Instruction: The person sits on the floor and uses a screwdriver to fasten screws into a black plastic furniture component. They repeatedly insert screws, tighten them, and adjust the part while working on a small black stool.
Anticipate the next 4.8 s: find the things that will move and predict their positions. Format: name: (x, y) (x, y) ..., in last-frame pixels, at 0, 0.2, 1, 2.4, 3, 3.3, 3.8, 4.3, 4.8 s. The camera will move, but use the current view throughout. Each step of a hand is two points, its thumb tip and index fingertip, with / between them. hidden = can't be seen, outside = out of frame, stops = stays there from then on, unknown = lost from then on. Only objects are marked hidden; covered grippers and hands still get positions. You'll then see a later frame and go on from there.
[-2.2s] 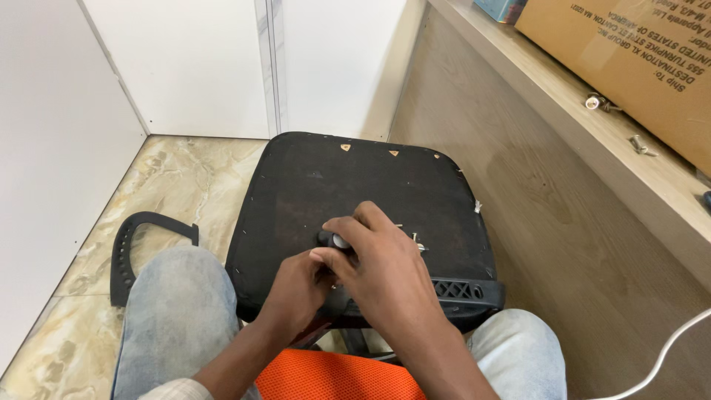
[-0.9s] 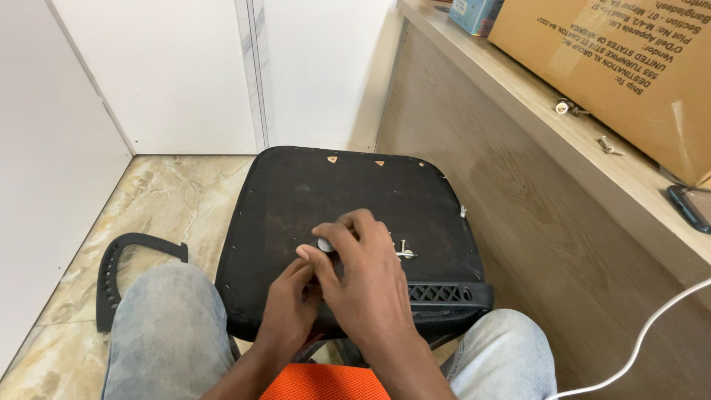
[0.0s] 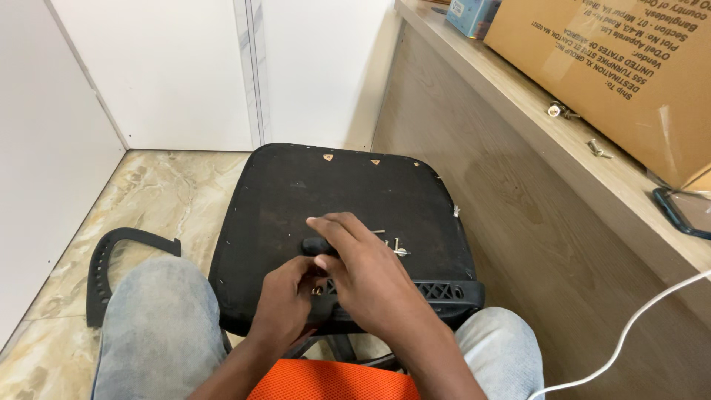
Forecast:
red and black screwdriver: (325, 253) (330, 247) (381, 263) (357, 259) (378, 250) (338, 260) (331, 261) (320, 268) (324, 239)
black plastic armrest with lattice bracket: (417, 294) (418, 294) (357, 290) (352, 287) (358, 291) (356, 294) (351, 294) (415, 294) (406, 291)
left hand: (314, 278)/(323, 270) (324, 292)/(327, 268) (329, 313)/(317, 264) (330, 299)/(320, 270) (317, 296)/(314, 275) (317, 295)/(316, 280) (317, 294)/(319, 284) (320, 291)/(317, 280) (311, 290)/(313, 281)
right hand: (321, 260)/(313, 226) (320, 254)/(321, 220) (408, 255)/(413, 249) (366, 263)/(366, 254) (386, 247)/(399, 227) (350, 250)/(353, 219) (342, 254)/(341, 217) (318, 251)/(313, 212) (305, 257)/(298, 220)

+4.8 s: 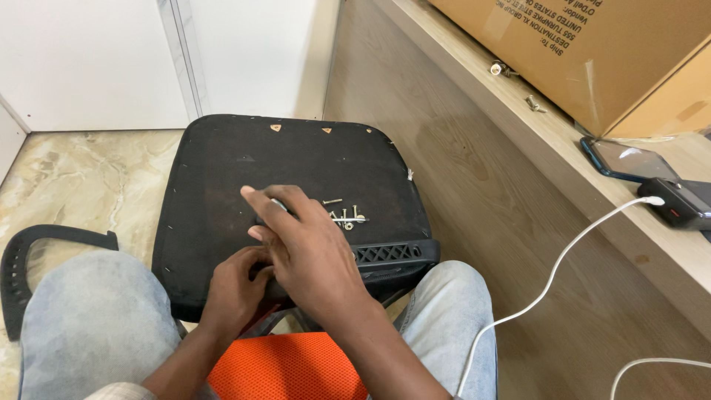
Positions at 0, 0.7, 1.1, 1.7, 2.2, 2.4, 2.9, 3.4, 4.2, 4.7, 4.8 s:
red and black screwdriver: (274, 211) (264, 212) (266, 213) (268, 216) (261, 223) (257, 226) (264, 220) (262, 228) (261, 224) (261, 223) (258, 229)
left hand: (271, 267)/(272, 259) (268, 268)/(272, 260) (270, 264)/(273, 253) (269, 258)/(270, 256) (284, 249)/(276, 215) (259, 238)/(256, 213) (273, 247)/(264, 212) (265, 241)/(259, 225) (267, 236)/(265, 211) (272, 243)/(268, 221) (270, 242)/(266, 210)
right hand: (255, 231)/(244, 194) (254, 240)/(231, 200) (247, 239)/(233, 183) (245, 241)/(237, 197) (259, 233)/(254, 201) (260, 229)/(245, 188) (253, 229)/(251, 206) (252, 243)/(251, 214) (258, 239)/(251, 208) (267, 237)/(253, 202) (257, 246)/(260, 209)

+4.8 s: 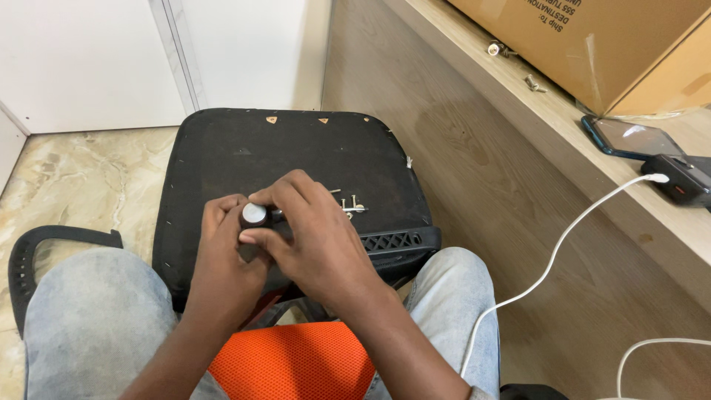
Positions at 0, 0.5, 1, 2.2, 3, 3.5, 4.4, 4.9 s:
red and black screwdriver: (254, 220) (246, 219) (255, 224) (253, 226) (268, 232) (377, 257) (338, 249) (367, 300)
black plastic armrest with lattice bracket: (370, 244) (370, 244) (370, 244) (370, 244) (369, 246) (317, 249) (308, 244) (310, 244)
left hand: (268, 234)/(262, 201) (252, 230)/(249, 203) (270, 243)/(264, 206) (261, 239)/(260, 224) (273, 255)/(275, 250) (279, 253)/(278, 235) (290, 300)/(260, 234) (273, 287)/(257, 234)
right hand: (253, 237)/(255, 200) (249, 231)/(234, 196) (248, 235)/(237, 214) (241, 242)/(236, 210) (272, 218)/(252, 180) (395, 197)/(385, 189) (357, 207)/(361, 194) (361, 226)/(363, 221)

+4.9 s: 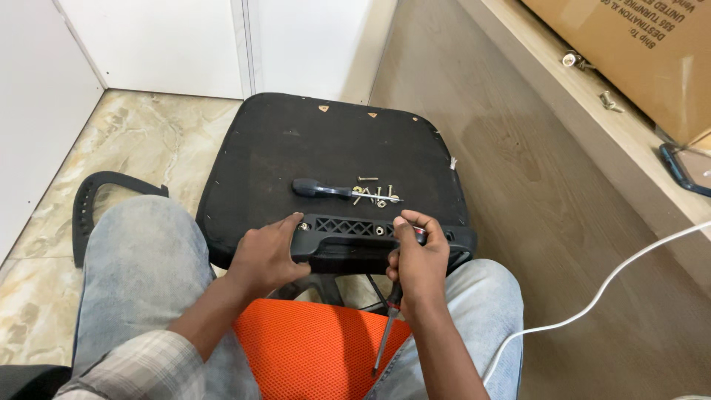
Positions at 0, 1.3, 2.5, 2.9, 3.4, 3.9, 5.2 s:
red and black screwdriver: (396, 296) (325, 191) (313, 185) (307, 182) (298, 184) (307, 175) (316, 193)
black plastic armrest with lattice bracket: (350, 230) (334, 232) (337, 235) (331, 234) (320, 240) (324, 240) (337, 234)
right hand: (400, 221)/(403, 217) (330, 162)/(341, 141) (304, 162)/(306, 132) (290, 162)/(289, 122) (283, 174)/(280, 122) (282, 179)/(290, 114) (308, 193)/(321, 140)

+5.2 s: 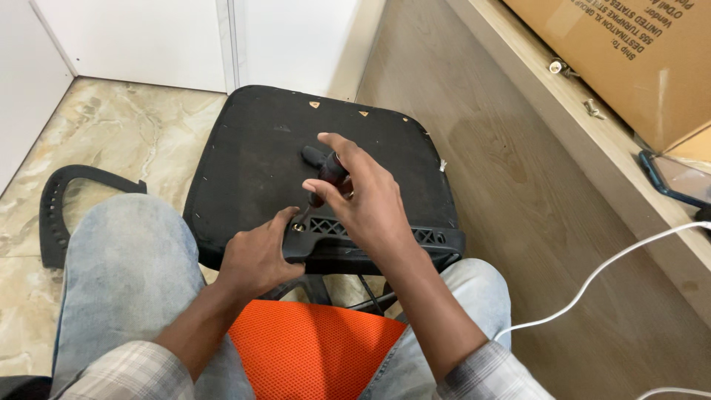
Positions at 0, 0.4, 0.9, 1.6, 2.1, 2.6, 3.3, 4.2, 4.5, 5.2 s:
red and black screwdriver: (320, 191) (308, 182) (300, 176) (314, 178) (320, 190) (332, 189) (328, 194) (310, 187) stops
black plastic armrest with lattice bracket: (337, 232) (319, 235) (315, 237) (328, 231) (336, 233) (330, 233) (324, 233) (321, 233) (320, 232) (317, 237)
right hand: (312, 190)/(325, 138) (291, 196)/(292, 129) (289, 186)/(274, 120) (305, 184)/(293, 120) (311, 186)/(318, 135) (325, 188)/(329, 121) (327, 186)/(338, 140) (311, 177)/(313, 130) (311, 178)/(311, 135) (295, 182)/(308, 130)

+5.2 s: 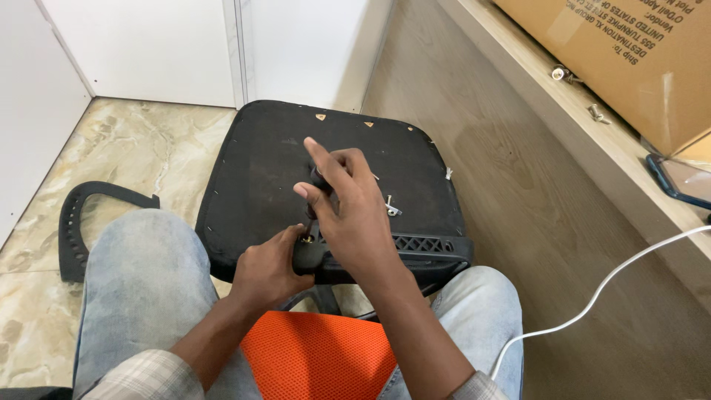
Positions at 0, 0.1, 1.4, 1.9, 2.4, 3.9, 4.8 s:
red and black screwdriver: (315, 198) (319, 192) (311, 194) (318, 201) (318, 199) (323, 192) (329, 187)
black plastic armrest with lattice bracket: (322, 246) (318, 249) (329, 243) (338, 240) (332, 243) (334, 240) (342, 240)
right hand: (299, 192)/(311, 142) (299, 190)/(314, 132) (292, 176)/(304, 118) (321, 188)/(319, 143) (314, 183)/(326, 122) (332, 174)/(331, 124) (340, 172)/(342, 136)

